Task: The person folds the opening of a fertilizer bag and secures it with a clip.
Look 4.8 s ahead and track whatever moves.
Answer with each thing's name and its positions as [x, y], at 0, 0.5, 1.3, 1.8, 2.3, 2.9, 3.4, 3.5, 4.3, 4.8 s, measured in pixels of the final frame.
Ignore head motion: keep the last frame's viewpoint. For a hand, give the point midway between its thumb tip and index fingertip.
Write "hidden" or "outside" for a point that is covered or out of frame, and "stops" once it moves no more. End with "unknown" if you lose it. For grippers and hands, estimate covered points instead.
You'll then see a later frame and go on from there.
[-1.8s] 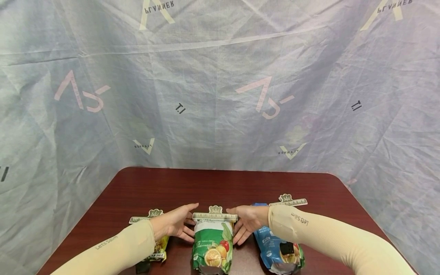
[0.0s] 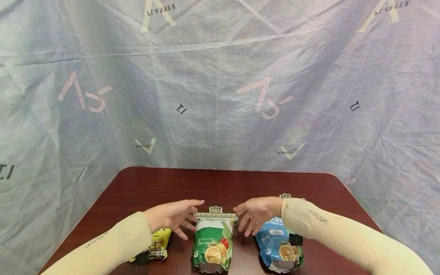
left hand: [201, 208] [215, 200] [239, 189] [249, 191] [251, 197] [256, 200] [259, 204] [259, 204] [257, 203] [258, 207]
right hand: [235, 215] [242, 208] [255, 194] [264, 189] [272, 190] [279, 199] [283, 205] [283, 206] [281, 210] [279, 212]

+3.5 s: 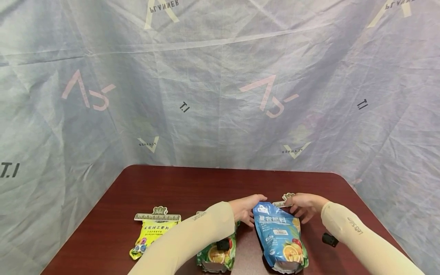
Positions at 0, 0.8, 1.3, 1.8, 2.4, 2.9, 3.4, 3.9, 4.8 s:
blue fertilizer bag: [280, 237] [280, 236] [280, 235] [281, 234] [282, 233] [282, 232] [283, 232] [283, 229] [280, 220]
left hand: [263, 204] [261, 203] [262, 207] [264, 204] [262, 202] [261, 201] [262, 199] [262, 195] [263, 187]
right hand: [288, 206] [285, 211] [283, 212] [286, 211] [286, 209] [287, 206] [290, 203] [292, 200] [295, 194]

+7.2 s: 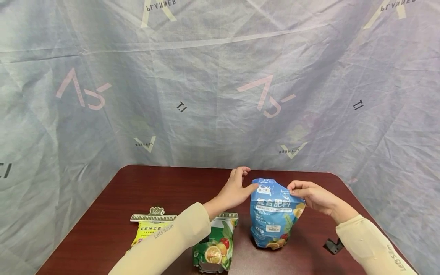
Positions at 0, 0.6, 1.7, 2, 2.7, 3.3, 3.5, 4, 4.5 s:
left hand: [256, 178] [271, 196] [269, 202] [268, 205] [263, 207] [260, 207] stops
right hand: [290, 194] [291, 193] [290, 194] [289, 195] [290, 198] [294, 196] [295, 194] [291, 190] [278, 200]

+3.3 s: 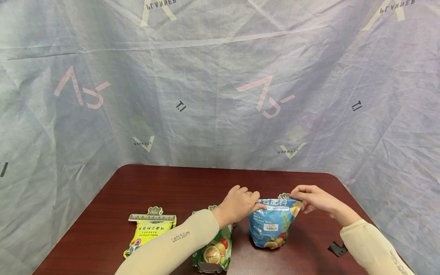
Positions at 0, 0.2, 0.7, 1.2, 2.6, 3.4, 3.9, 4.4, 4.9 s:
right hand: [293, 196] [294, 195] [290, 190] [277, 200] [277, 210] [288, 211] [292, 212] [294, 212] [296, 213]

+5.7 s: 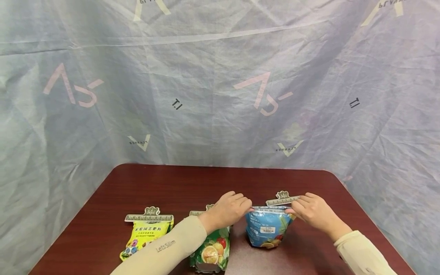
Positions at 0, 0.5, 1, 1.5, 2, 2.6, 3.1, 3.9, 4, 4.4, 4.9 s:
right hand: [294, 213] [295, 207] [298, 196] [289, 192] [283, 192] [276, 196] [276, 198] [278, 199] [279, 200] [282, 202] [287, 199]

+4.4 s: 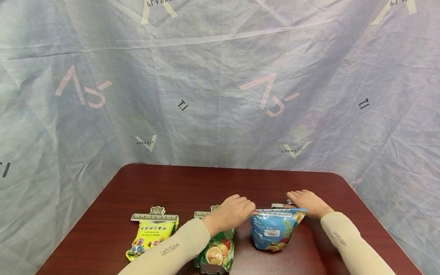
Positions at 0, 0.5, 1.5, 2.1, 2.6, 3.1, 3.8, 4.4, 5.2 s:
piano-key clip with crown handle: [288, 205] [290, 201] [288, 193] [286, 195] [284, 202] [276, 212] [269, 213] [268, 212] [264, 212]
right hand: [288, 205] [293, 201] [293, 194] [294, 199] [294, 209] [287, 220] [279, 219] [276, 218] [270, 217]

